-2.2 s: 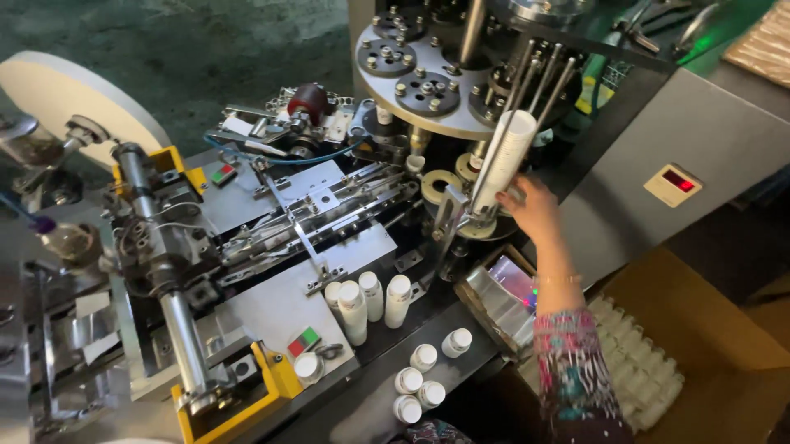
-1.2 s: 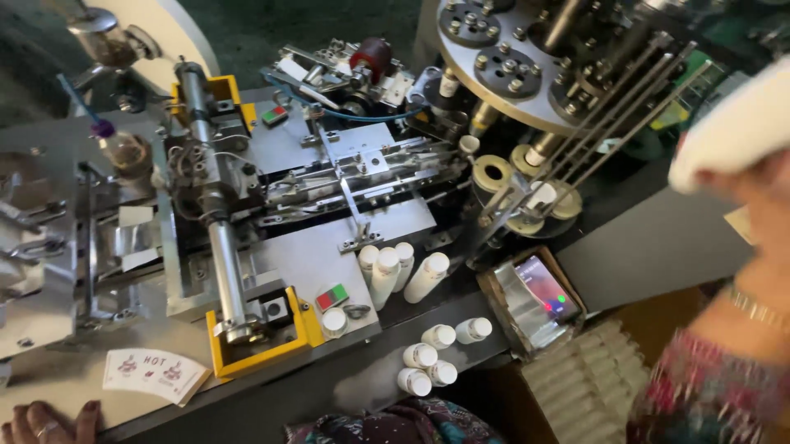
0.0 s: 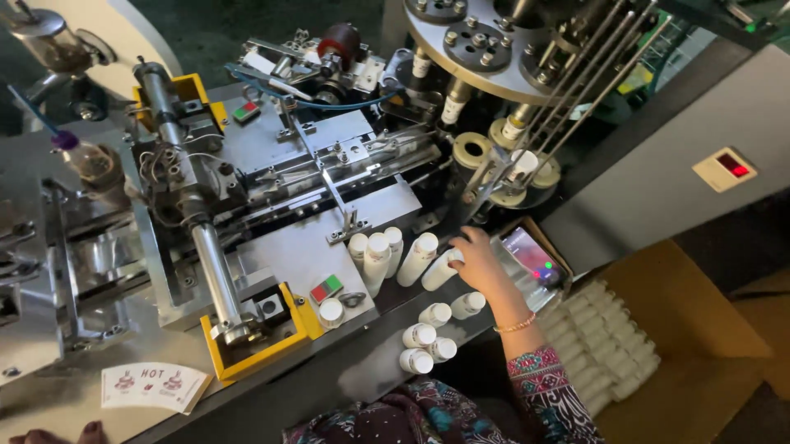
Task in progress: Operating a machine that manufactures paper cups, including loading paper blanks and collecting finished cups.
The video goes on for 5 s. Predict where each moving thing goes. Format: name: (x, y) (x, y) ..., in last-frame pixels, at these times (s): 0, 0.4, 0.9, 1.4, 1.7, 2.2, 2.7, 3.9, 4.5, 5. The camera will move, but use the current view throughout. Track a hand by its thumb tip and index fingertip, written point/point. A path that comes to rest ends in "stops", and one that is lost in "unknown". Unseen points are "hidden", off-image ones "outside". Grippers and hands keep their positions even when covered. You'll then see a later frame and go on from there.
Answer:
stack of printed paper cup blanks: (153, 386) (153, 386) (153, 386) (142, 376) outside hidden hidden outside outside outside
small bundle of printed paper cup blanks: hidden hidden hidden hidden (141, 375) (141, 375) (141, 375) (203, 340) outside outside
right hand: (453, 268)/(453, 244) (424, 320)/(428, 302) (234, 396)/(236, 375) (199, 373)/(202, 358) outside outside outside (220, 359)/(221, 338) outside/(173, 437) outside

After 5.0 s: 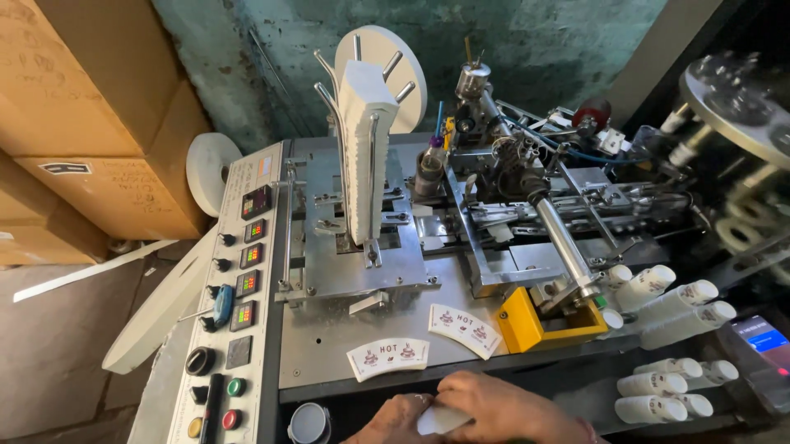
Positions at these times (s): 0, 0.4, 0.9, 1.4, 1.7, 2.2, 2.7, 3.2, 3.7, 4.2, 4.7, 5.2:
stack of printed paper cup blanks: (388, 356) (388, 356) (388, 356) (388, 356) (388, 356) (388, 356) (388, 356) (388, 356) (412, 355) (419, 352) (431, 355) (429, 330)
small bundle of printed paper cup blanks: (442, 419) (424, 416) (403, 351) (402, 347) hidden hidden hidden hidden hidden hidden hidden hidden
small bundle of printed paper cup blanks: (464, 329) (464, 329) (464, 329) (460, 325) (454, 335) (427, 408) (427, 408) (404, 358) hidden hidden hidden hidden
left hand: (441, 433)/(437, 409) (425, 430)/(427, 415) (402, 356)/(385, 341) (395, 365)/(380, 336) (419, 365)/(417, 367) (435, 423)/(436, 414) (438, 425)/(435, 397) (408, 377)/(407, 372) (386, 387)/(382, 348) (372, 375)/(381, 336) (391, 367)/(397, 334) (460, 371)/(464, 338)
right hand: (456, 425)/(443, 404) (421, 397)/(440, 405) (417, 345)/(410, 332) (466, 346)/(469, 333) (466, 362)/(479, 352) (458, 415)/(452, 403) (429, 405)/(437, 392) (414, 362)/(424, 351) (412, 381)/(413, 342) (422, 362)/(412, 333) (426, 386)/(422, 320) (457, 387)/(457, 363)

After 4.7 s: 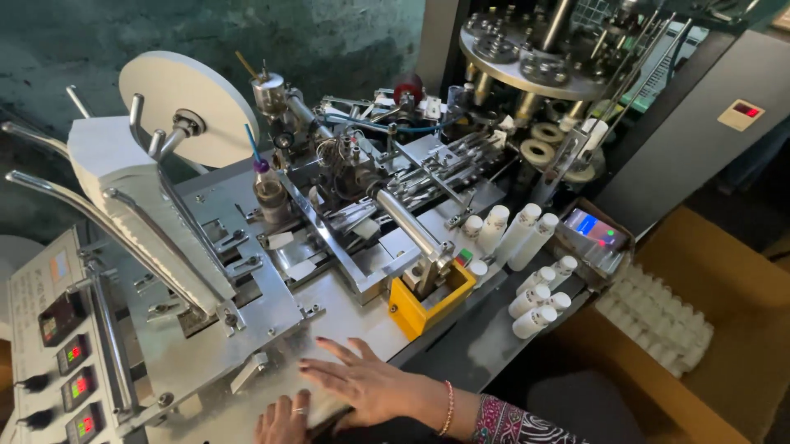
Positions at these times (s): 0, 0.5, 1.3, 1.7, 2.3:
stack of printed paper cup blanks: (321, 405) (297, 389) (326, 305) (16, 109) (67, 129)
left hand: (311, 421)/(303, 385) (365, 396)/(356, 362) (332, 406)/(302, 377) (331, 399)/(328, 392) (325, 416)/(321, 394)
right hand: (339, 431)/(306, 370) (369, 413)/(363, 387) (383, 316)/(386, 292) (121, 135)/(112, 117) (356, 228)/(351, 204)

